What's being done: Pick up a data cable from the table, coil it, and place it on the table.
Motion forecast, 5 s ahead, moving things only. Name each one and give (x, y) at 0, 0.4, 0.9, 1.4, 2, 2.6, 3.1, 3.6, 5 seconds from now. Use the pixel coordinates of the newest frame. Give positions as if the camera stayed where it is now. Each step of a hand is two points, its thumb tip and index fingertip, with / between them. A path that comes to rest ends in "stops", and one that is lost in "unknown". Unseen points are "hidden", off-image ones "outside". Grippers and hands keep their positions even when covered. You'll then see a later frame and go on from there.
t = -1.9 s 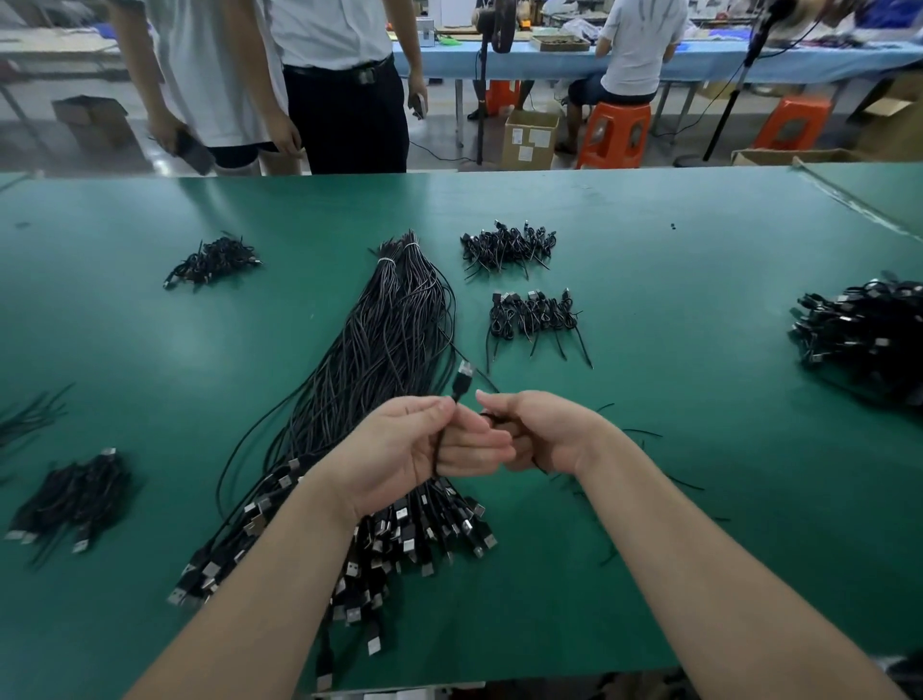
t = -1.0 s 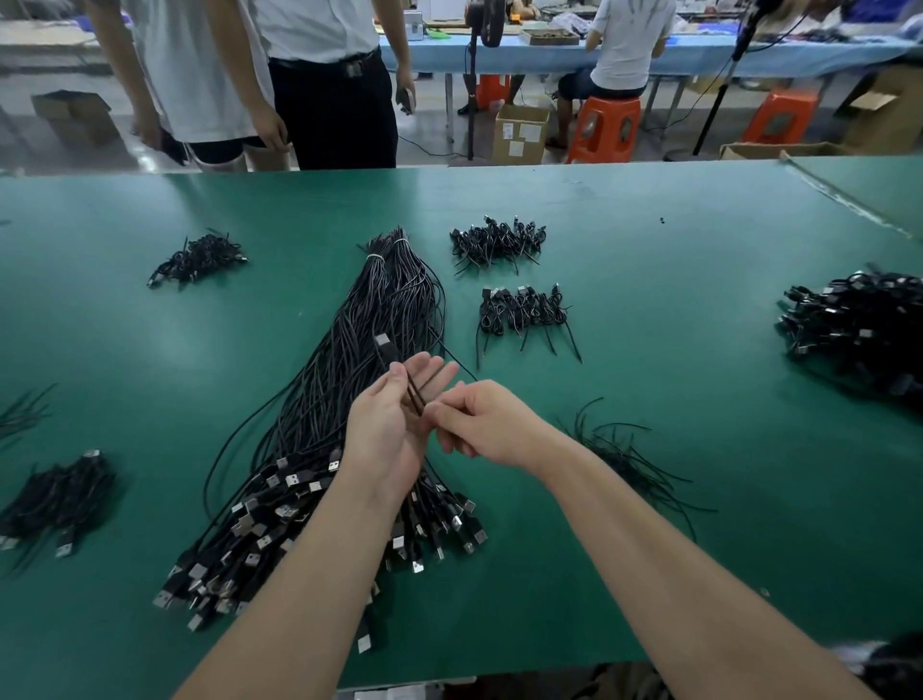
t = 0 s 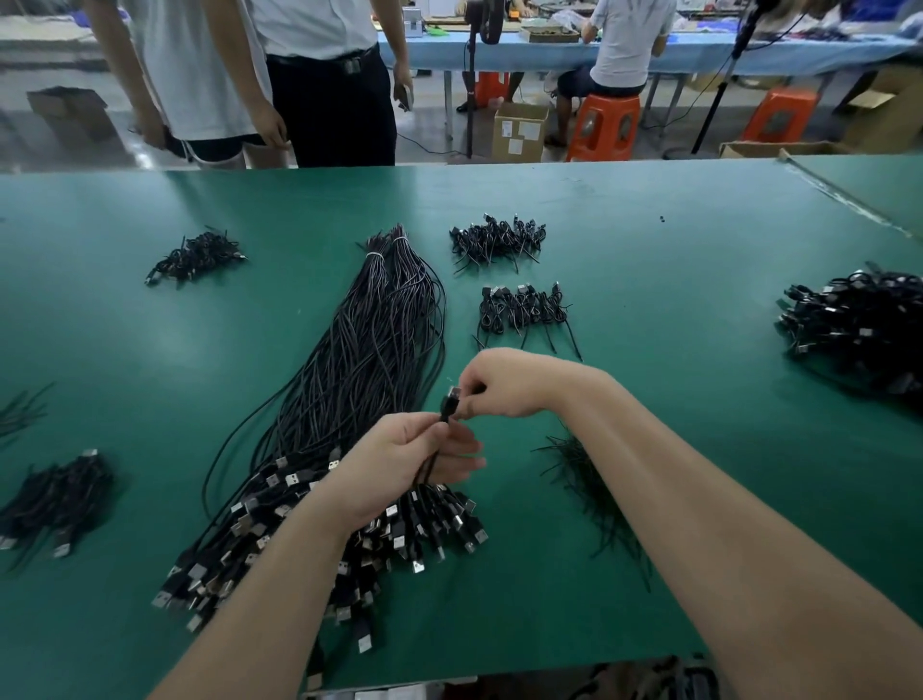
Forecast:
black USB data cable: (437, 437) (420, 407) (393, 383) (387, 390) (427, 405) (418, 387) (428, 396) (439, 397) (441, 417)
left hand: (443, 426)/(468, 441) (418, 392)/(446, 387) (368, 351)/(396, 342) (388, 354)/(415, 359) (427, 398)/(454, 399) (401, 356)/(426, 350) (434, 370)/(445, 362) (451, 388)/(467, 379) (460, 408)/(447, 401)
right hand: (453, 406)/(471, 416) (430, 375)/(428, 396) (424, 391)/(422, 419) (431, 385)/(454, 419) (448, 353)/(455, 387) (431, 417)/(439, 434) (437, 429)/(432, 422) (438, 439)/(425, 402) (453, 438)/(454, 441)

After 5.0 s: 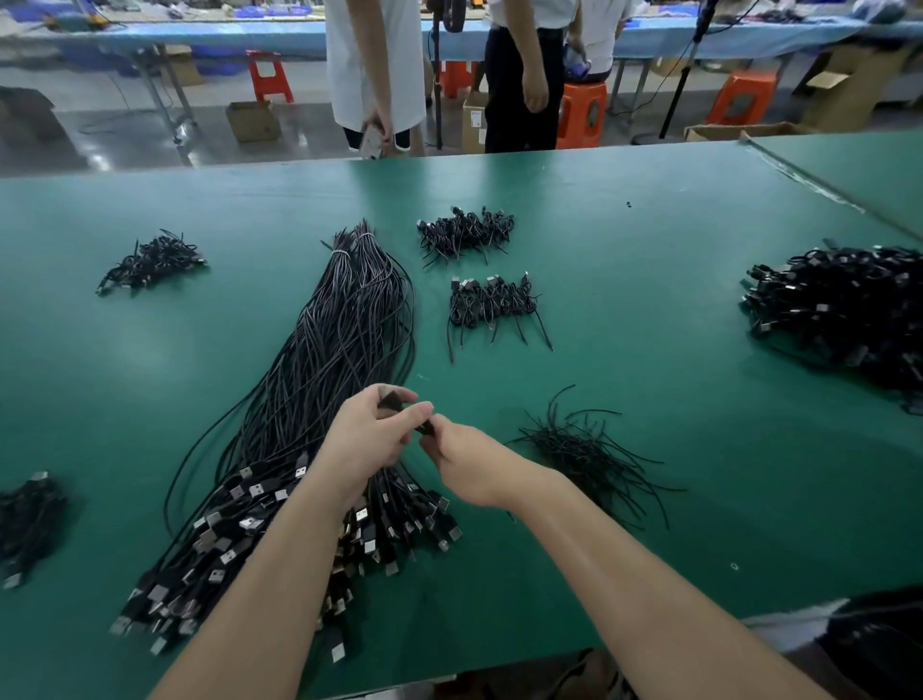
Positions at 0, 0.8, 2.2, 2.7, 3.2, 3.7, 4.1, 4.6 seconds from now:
black USB data cable: (410, 416) (416, 425) hidden hidden (442, 432) stops
black twist tie: hidden hidden hidden hidden (442, 370) (449, 427) stops
left hand: (427, 405)/(414, 399) (426, 414)/(427, 436) (511, 448)/(512, 457) (503, 448)/(513, 453) (437, 367)/(437, 357) (433, 438)/(443, 439) (431, 442)/(446, 431) (434, 432)/(443, 441)

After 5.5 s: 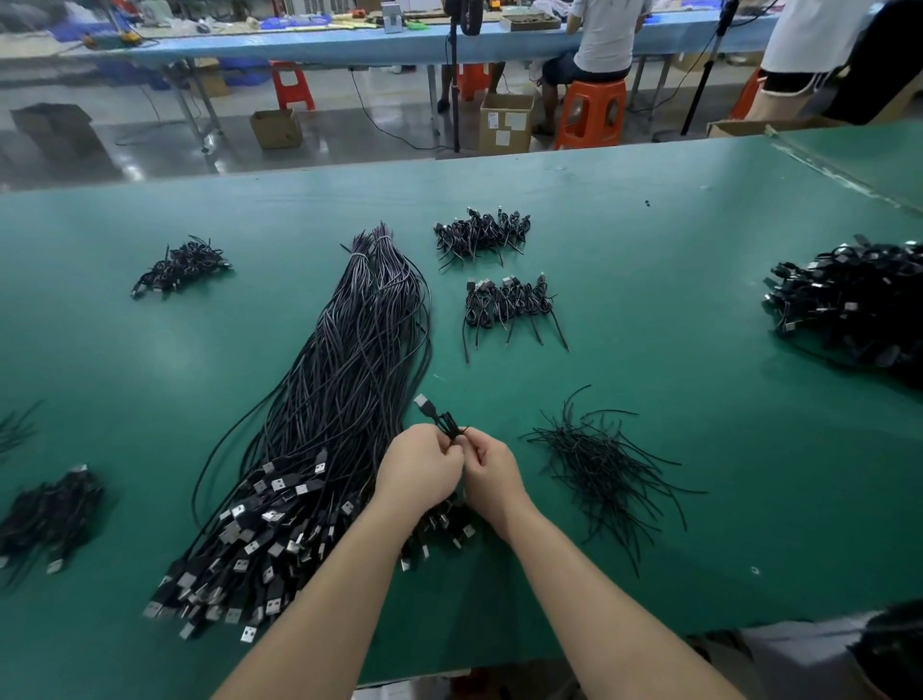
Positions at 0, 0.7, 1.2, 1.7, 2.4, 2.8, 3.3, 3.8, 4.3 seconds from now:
black USB data cable: (453, 433) (453, 447) (446, 450) (452, 449) (464, 423) (464, 410) (459, 396) stops
black twist tie: (457, 440) (462, 432) (449, 442) (449, 438) (455, 406) (456, 407) (459, 395) (456, 403) (445, 397)
left hand: (451, 443)/(449, 456) (445, 458)/(450, 440) (443, 454)/(444, 451) (447, 447)/(449, 441) (449, 414)/(452, 404) (447, 403)/(443, 401) (457, 393)/(454, 400) (450, 403)/(447, 410) (444, 395)/(441, 407)
right hand: (459, 441)/(446, 456) (452, 438)/(455, 460) (454, 457)/(442, 473) (456, 444)/(437, 466) (453, 405)/(443, 422) (458, 399)/(445, 413) (458, 393)/(441, 396) (458, 396)/(445, 410) (450, 417)/(438, 389)

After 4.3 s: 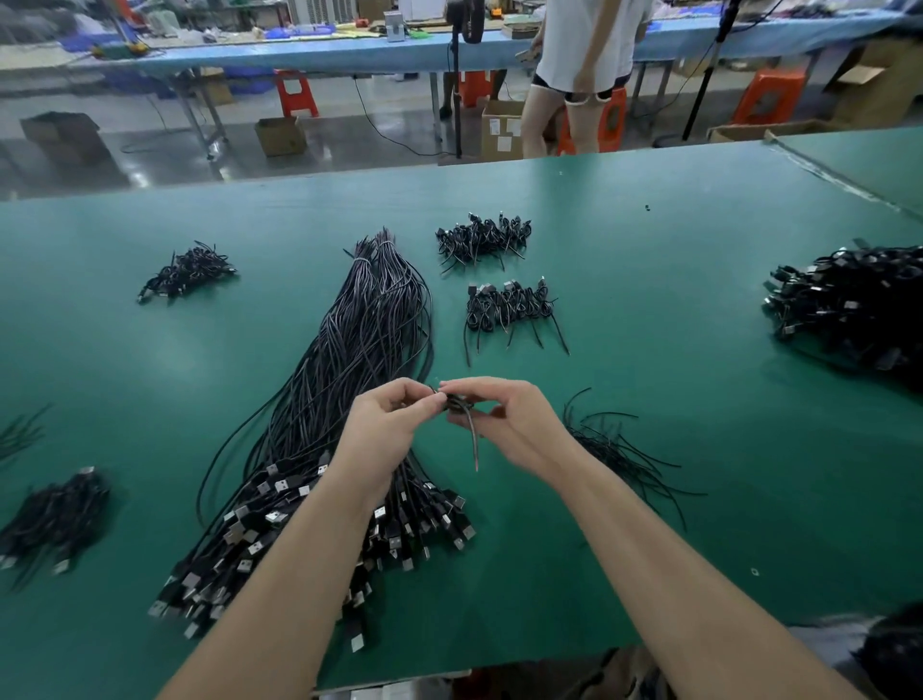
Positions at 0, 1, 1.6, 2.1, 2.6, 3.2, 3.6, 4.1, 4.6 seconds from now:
black USB data cable: (457, 403) (458, 392) (464, 404) (447, 397) (472, 400) (456, 377) (450, 383) (467, 404) (455, 403)
right hand: (451, 419)/(440, 391) (450, 406)/(439, 394) (457, 391)/(453, 393) (454, 415)/(445, 404) (462, 380)/(458, 376) (458, 403)/(448, 376) (453, 394)/(444, 381) (459, 389)/(447, 396) (446, 391)/(438, 401)

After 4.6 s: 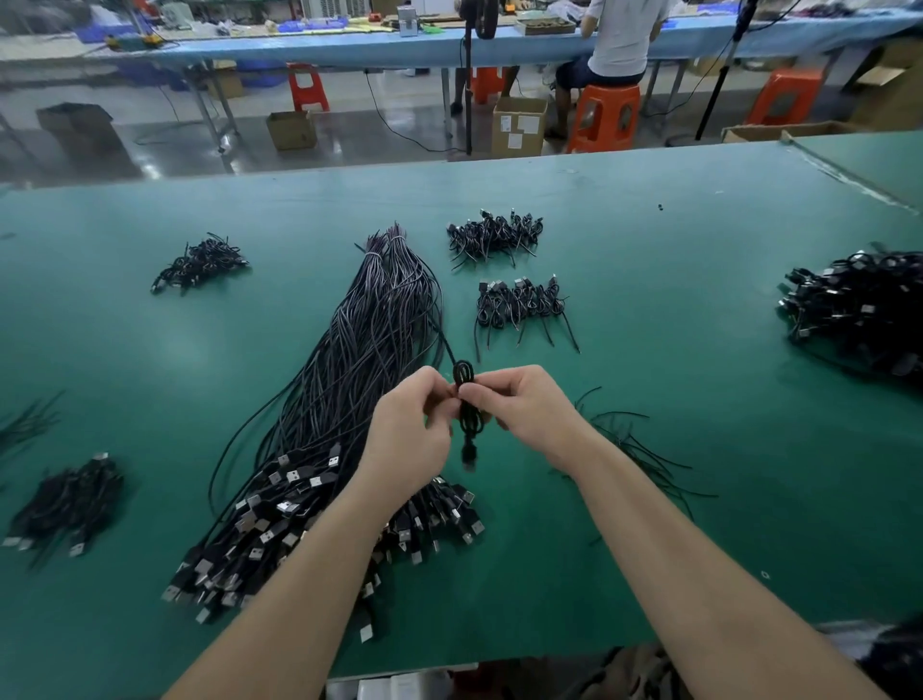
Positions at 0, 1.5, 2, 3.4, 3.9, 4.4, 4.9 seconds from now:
black USB data cable: (467, 398) (467, 398) (467, 397) (489, 413) (459, 397) (478, 413) (462, 398)
black twist tie: (460, 397) (460, 398) (458, 392) (479, 412) (450, 403) (470, 411) (455, 401)
left hand: (447, 398)/(450, 406) (454, 399)/(449, 411) (446, 390)/(446, 399) (464, 408)/(464, 423) (450, 407)/(457, 410) (461, 412)/(459, 423) (450, 405)/(452, 416)
right hand: (459, 386)/(451, 395) (454, 384)/(453, 393) (471, 387)/(457, 375) (466, 380)/(468, 382) (463, 422)/(448, 388) (466, 400)/(464, 391) (463, 407)/(450, 390)

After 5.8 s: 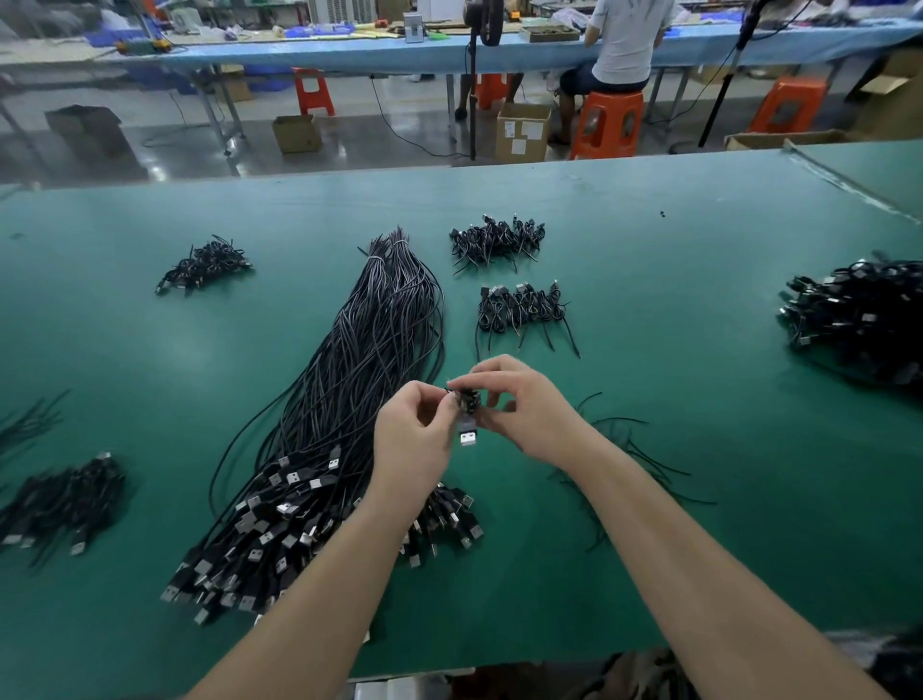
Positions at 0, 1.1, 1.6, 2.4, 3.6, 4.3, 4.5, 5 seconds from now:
black USB data cable: (467, 404) (485, 383) (470, 375) (470, 313) stops
black twist tie: (459, 398) (477, 381) (466, 376) (470, 315) hidden hidden hidden hidden
black USB data cable: hidden hidden hidden hidden hidden (396, 459) (397, 449) (442, 394)
left hand: (451, 393)/(451, 407) (469, 407)/(475, 427) (469, 400)/(472, 418) (464, 324)/(453, 329) (389, 410)/(365, 381) (375, 398)/(369, 385) (373, 396)/(369, 384) (435, 385)/(449, 376)
right hand: (465, 414)/(449, 388) (484, 378)/(471, 388) (489, 384)/(477, 405) (494, 430)/(502, 430) (500, 433)/(493, 421) (394, 453)/(414, 463) (396, 441)/(408, 452) (436, 393)/(433, 416)

